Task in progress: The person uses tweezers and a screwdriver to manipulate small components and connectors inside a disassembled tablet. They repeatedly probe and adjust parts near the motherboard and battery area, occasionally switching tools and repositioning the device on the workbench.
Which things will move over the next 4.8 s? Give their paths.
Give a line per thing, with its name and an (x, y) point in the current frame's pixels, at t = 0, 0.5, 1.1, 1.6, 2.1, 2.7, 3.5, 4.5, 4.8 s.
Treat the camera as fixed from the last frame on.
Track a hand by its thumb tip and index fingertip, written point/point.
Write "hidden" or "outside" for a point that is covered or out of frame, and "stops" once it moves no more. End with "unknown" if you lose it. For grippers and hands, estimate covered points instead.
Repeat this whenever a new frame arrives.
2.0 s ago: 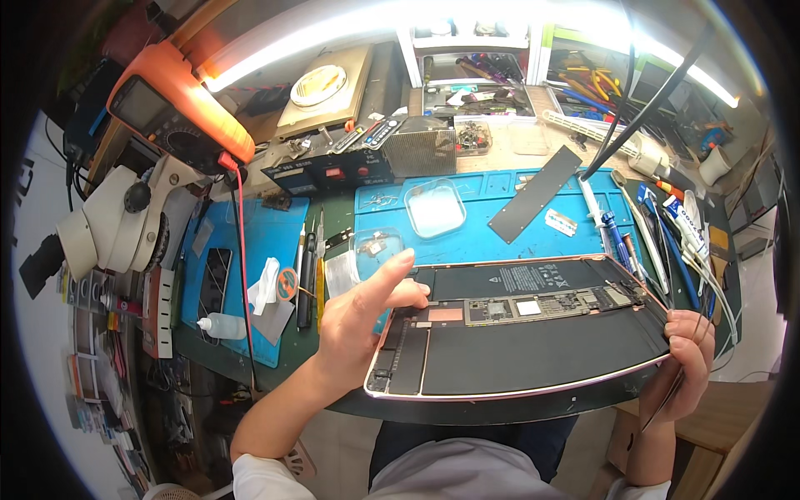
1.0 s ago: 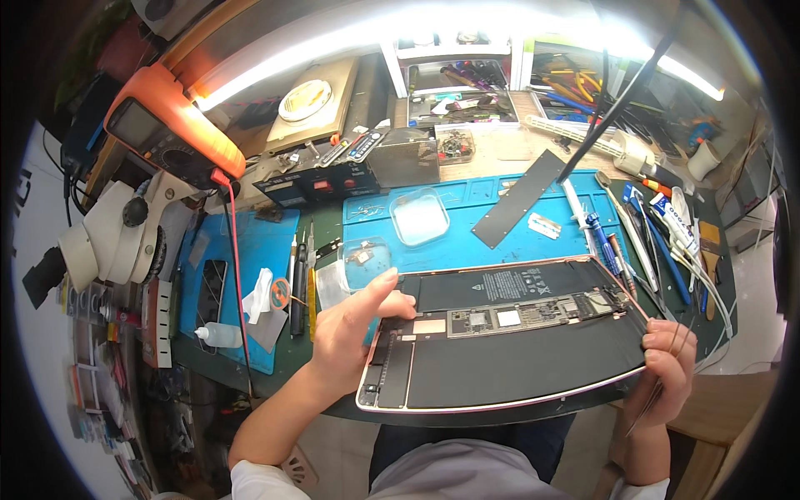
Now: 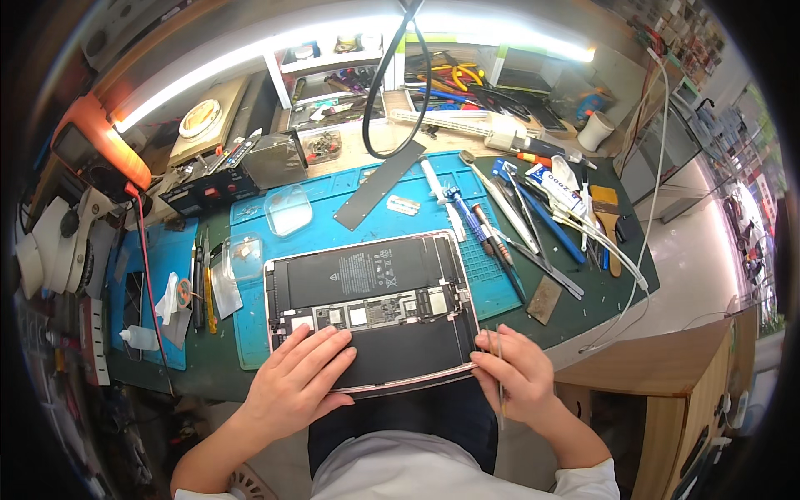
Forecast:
metal tweezers with yellow mark: (500, 377) (534, 344) (522, 334) (518, 319) (505, 333) (480, 342) (475, 348) (462, 358) (461, 358)
left hand: (351, 402)/(350, 351) (414, 387)/(403, 323) (428, 379)/(419, 314) (434, 374)/(433, 312) (413, 362)/(416, 323) (381, 365)/(381, 334) (396, 377)/(394, 333) (393, 378)/(398, 340) (393, 378)/(398, 340)
right hand: (476, 365)/(477, 356) (507, 329)/(521, 299) (490, 331)/(500, 304) (481, 316)/(489, 300) (469, 347)/(472, 321) (450, 357)/(450, 333) (440, 360)/(441, 336) (427, 362)/(425, 339) (427, 362)/(425, 339)

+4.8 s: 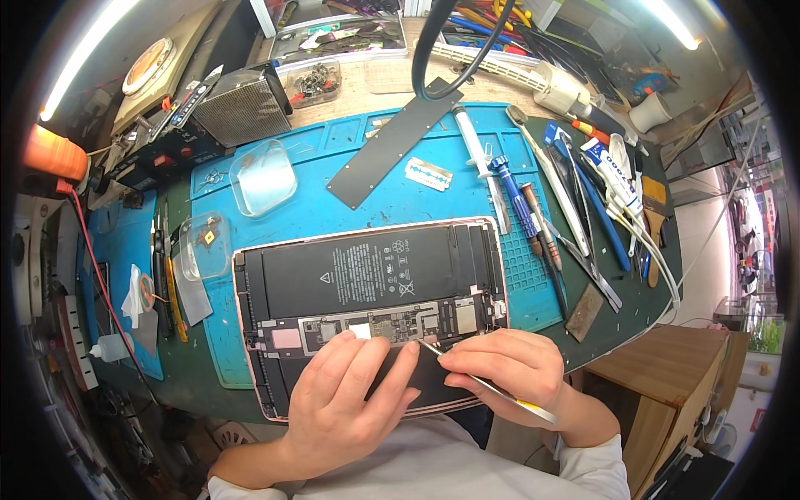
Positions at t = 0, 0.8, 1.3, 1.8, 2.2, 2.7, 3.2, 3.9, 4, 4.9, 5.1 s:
metal tweezers with yellow mark: (488, 385) (488, 384) (487, 385) (488, 385) (488, 384) (487, 384) (487, 384) (511, 405) (512, 392) (501, 382) (498, 383)
left hand: (401, 392)/(410, 352) (399, 388)/(410, 351) (388, 385)/(405, 351) (387, 386)/(406, 351) (388, 385)/(407, 350) (389, 386)/(407, 349) (392, 384)/(404, 351) (379, 383)/(406, 349) (380, 383)/(407, 349) (389, 383)/(408, 346) (388, 384)/(411, 347)
right hand: (444, 382)/(446, 362) (444, 382)/(445, 363) (443, 383)/(446, 364) (443, 383)/(446, 363) (443, 382)/(446, 362) (444, 383)/(446, 363) (443, 382)/(445, 365) (466, 402)/(474, 386) (468, 392)/(478, 375) (457, 380)/(463, 362) (455, 379)/(460, 361)

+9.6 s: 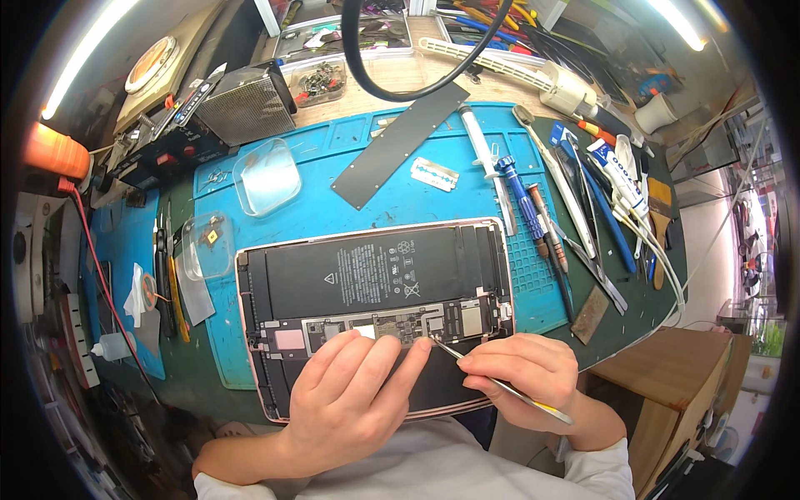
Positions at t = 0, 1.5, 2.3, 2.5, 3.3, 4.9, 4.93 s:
metal tweezers with yellow mark: (502, 384) (497, 388) (487, 399) stops
left hand: (383, 386)/(420, 347) (385, 383)/(415, 345) (362, 389)/(407, 350) (361, 390)/(406, 351) (371, 384)/(413, 345) (363, 389)/(409, 346) (363, 389)/(409, 346)
right hand: (460, 381)/(466, 364) (456, 384)/(462, 363) (447, 390)/(456, 363) (446, 389)/(455, 362) (453, 384)/(462, 362) stops

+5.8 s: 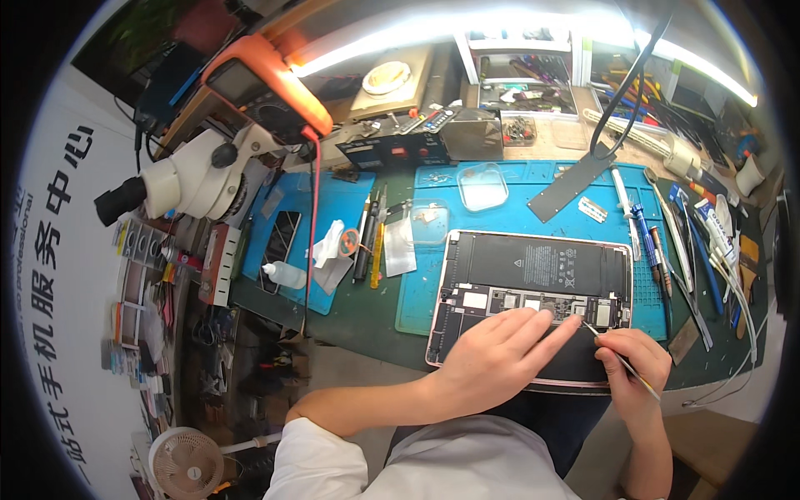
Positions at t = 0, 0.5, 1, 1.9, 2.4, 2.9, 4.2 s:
metal tweezers with yellow mark: (622, 360) (630, 356) (658, 352) (650, 346) (657, 344) (653, 349) (618, 371)
left hand: (523, 351)/(564, 318) (250, 265)/(232, 252) (293, 213)/(280, 203) (314, 241)/(282, 198) (312, 241)/(280, 199) (313, 240)/(282, 197) (550, 401)/(576, 327)
right hand: (598, 351)/(604, 342) (605, 345)/(611, 336) (633, 331)/(633, 324) (627, 333)/(629, 322) (636, 329)/(637, 322) (635, 334)/(637, 326) (598, 369)/(606, 336)

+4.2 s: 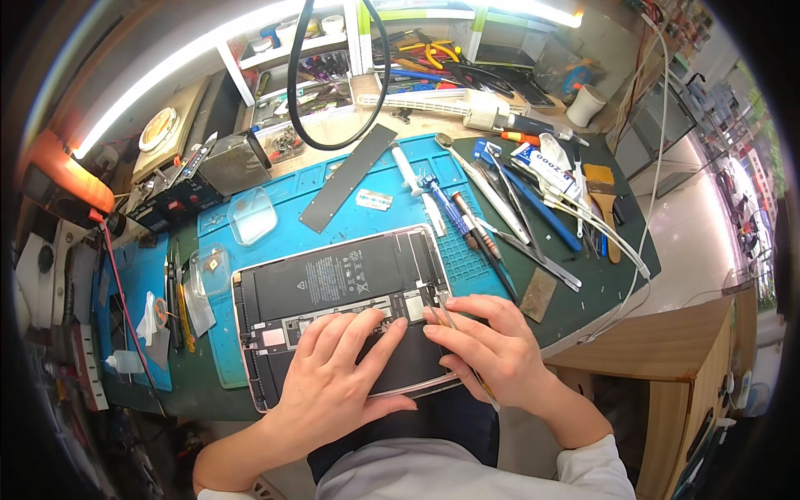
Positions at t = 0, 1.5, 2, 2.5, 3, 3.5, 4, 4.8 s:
metal tweezers with yellow mark: (468, 354) (497, 329) (491, 340) (480, 341) (496, 329) (511, 293) (496, 310) (499, 312)
left hand: (409, 405)/(397, 327) (426, 405)/(425, 330) (434, 399)/(422, 322) (434, 394)/(422, 323) (431, 392)/(427, 316) (433, 387)/(422, 305) (433, 377)/(424, 306) (425, 369)/(426, 305)
right hand: (445, 357)/(432, 325) (469, 341)/(473, 300) (462, 345)/(468, 311) (457, 342)/(457, 318) (469, 335)/(473, 311) (469, 303)/(470, 286) (464, 320)/(467, 303) (463, 321)/(466, 300)

